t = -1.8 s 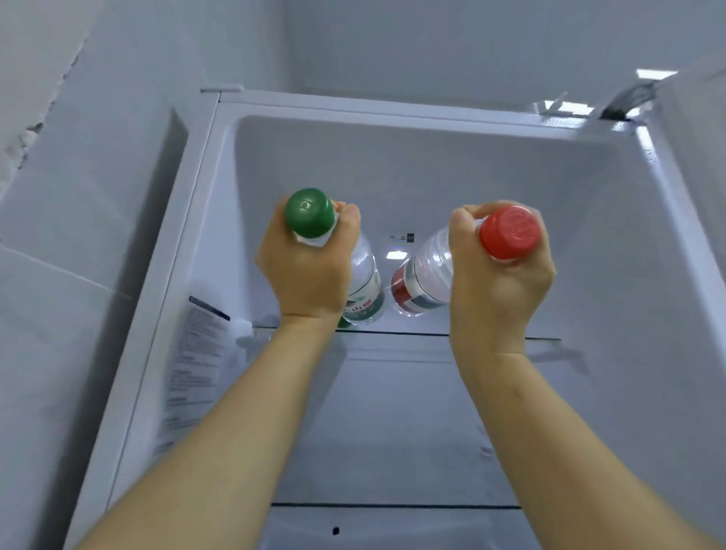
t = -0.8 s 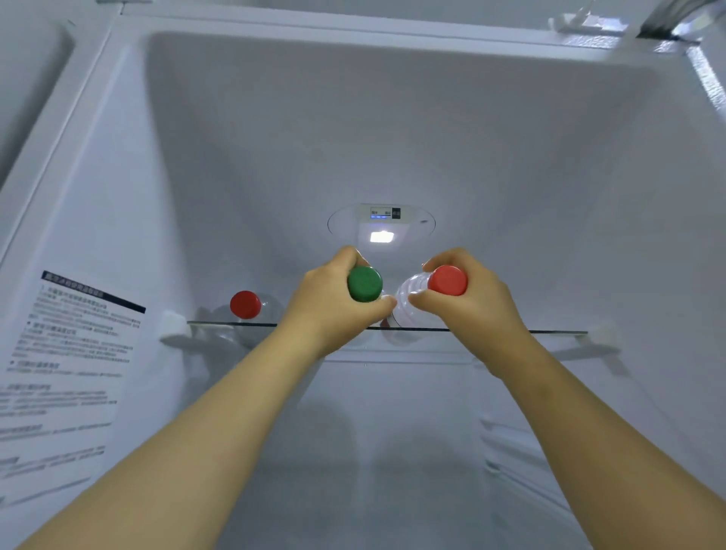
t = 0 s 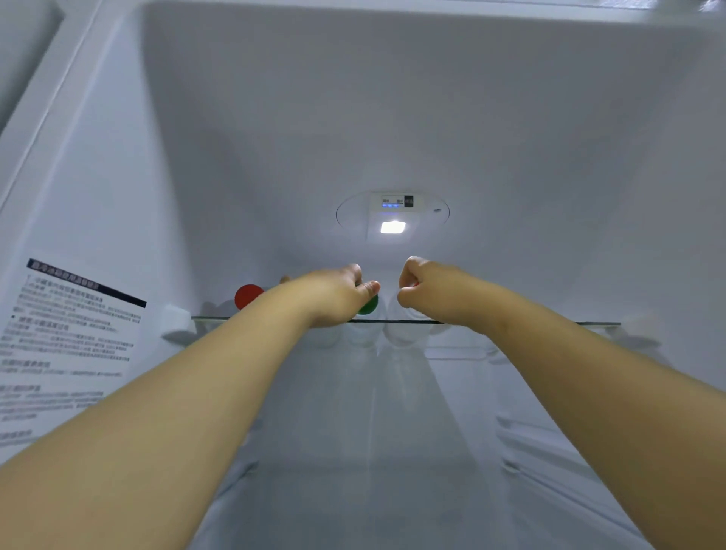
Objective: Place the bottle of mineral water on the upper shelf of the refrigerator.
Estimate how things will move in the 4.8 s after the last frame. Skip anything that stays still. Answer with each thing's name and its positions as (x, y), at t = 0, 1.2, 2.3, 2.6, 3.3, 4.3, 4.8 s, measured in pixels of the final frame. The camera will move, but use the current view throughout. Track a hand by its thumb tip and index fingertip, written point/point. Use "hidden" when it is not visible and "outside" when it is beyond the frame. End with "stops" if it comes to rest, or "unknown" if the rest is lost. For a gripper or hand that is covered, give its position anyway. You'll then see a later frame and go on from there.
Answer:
red-capped water bottle: (411, 315) hidden (424, 386) hidden hidden hidden hidden
left hand: (374, 281)/(355, 292) (356, 279)/(347, 285) outside unknown
right hand: (397, 292)/(398, 290) (412, 274)/(412, 276) outside unknown

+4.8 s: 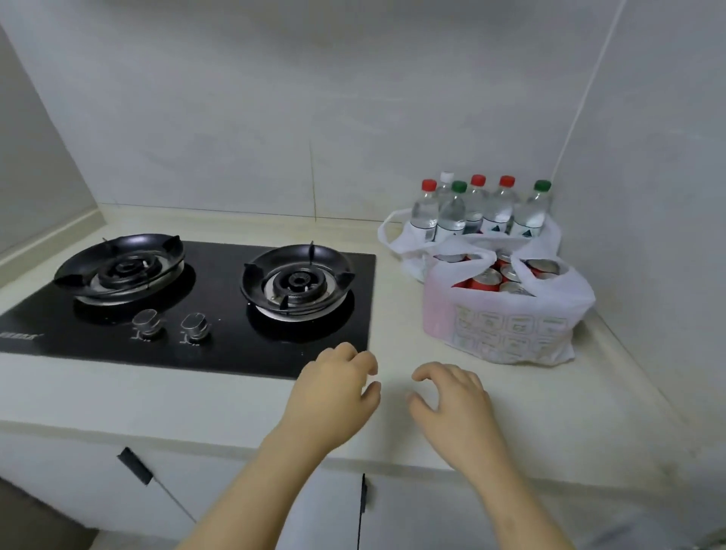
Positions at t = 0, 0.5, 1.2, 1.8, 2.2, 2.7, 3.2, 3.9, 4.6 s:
red-capped water bottle: (424, 218) (424, 218) (424, 218) (425, 229) (426, 227) (425, 231) (427, 235) (426, 189) (294, 301)
green-capped water bottle: (451, 220) (451, 220) (451, 220) (456, 219) (457, 223) (459, 223) (465, 225) (485, 200) (370, 270)
left hand: (385, 367)/(382, 352) (455, 263)/(449, 254) (455, 201)/(449, 195) (437, 189)/(431, 182) (430, 198)/(429, 184) (437, 202)/(435, 198) (443, 211)/(440, 207) (440, 162)/(436, 150) (312, 249)/(304, 231)
right hand: (414, 383)/(409, 361) (487, 263)/(482, 258) (482, 200)/(477, 197) (449, 184)/(446, 186) (449, 199)/(455, 193) (450, 203)/(455, 200) (457, 206)/(457, 203) (480, 191)/(484, 177) (375, 262)/(385, 242)

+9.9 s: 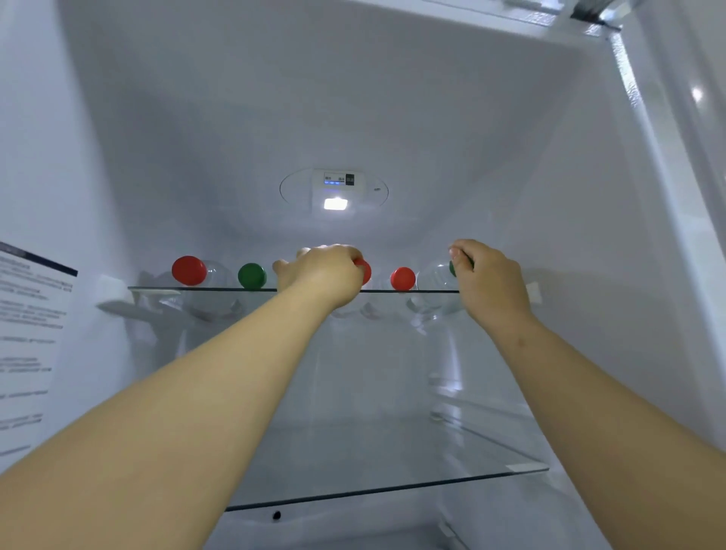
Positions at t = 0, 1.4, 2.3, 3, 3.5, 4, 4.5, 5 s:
left hand: (349, 261)/(361, 259) (385, 276)/(351, 293) outside unknown
right hand: (458, 246)/(450, 254) (420, 274)/(419, 294) outside unknown

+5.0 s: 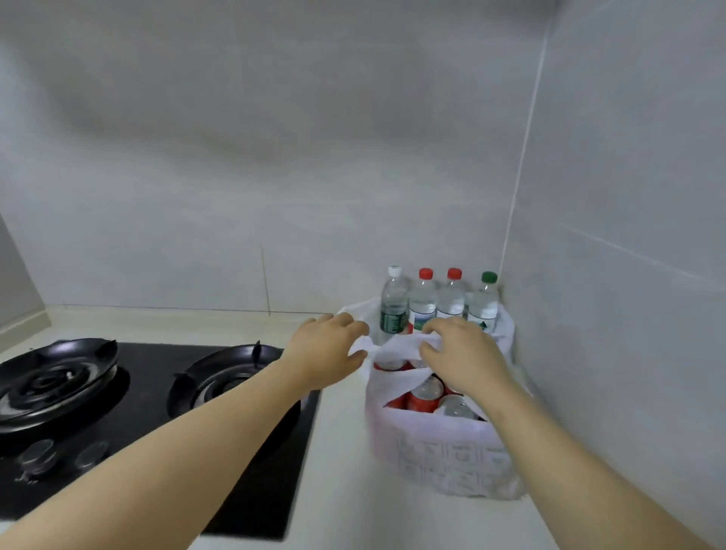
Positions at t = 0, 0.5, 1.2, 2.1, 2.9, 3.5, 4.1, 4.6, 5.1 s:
white-capped C'estbon water bottle: (394, 304) (394, 304) (394, 304) (395, 308) (393, 313) (386, 321) (381, 316) (314, 281) outside
red-capped water bottle with landscape label: (422, 304) (422, 304) (422, 304) (429, 307) (428, 311) (428, 323) (431, 321) (392, 273) (186, 444)
left hand: (367, 343)/(370, 320) (393, 303)/(391, 289) (407, 275)/(401, 253) (400, 290)/(396, 283) (404, 299)/(399, 291) (405, 304)/(393, 295) (397, 309)/(379, 292) (343, 282)/(317, 257) (79, 519)/(16, 510)
right hand: (423, 337)/(421, 323) (436, 302)/(434, 296) (420, 263)/(421, 252) (429, 277)/(432, 270) (419, 292)/(424, 287) (409, 304)/(417, 302) (422, 302)/(431, 300) (389, 255)/(402, 245) (175, 422)/(187, 395)

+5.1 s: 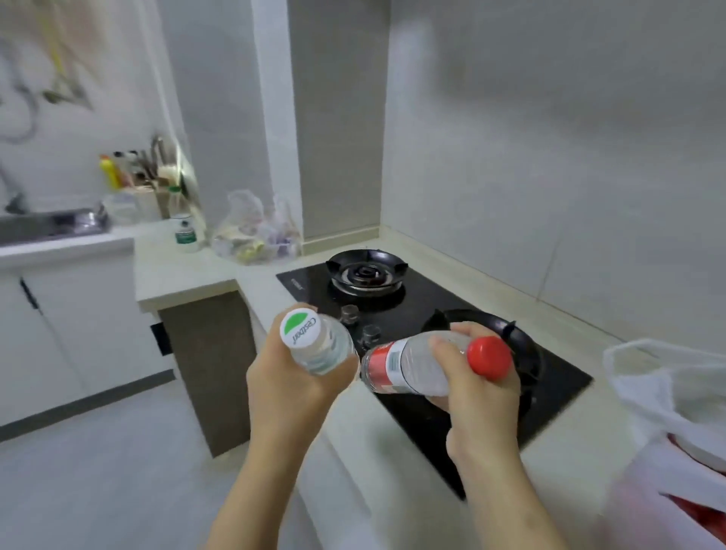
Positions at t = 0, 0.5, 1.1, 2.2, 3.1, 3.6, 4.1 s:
white-capped C'estbon water bottle: (319, 341) outside hidden hidden hidden hidden hidden
red-capped water bottle with landscape label: (422, 364) outside hidden hidden hidden hidden hidden
left hand: (352, 362)/(335, 332) outside unknown
right hand: (424, 342)/(442, 327) outside unknown

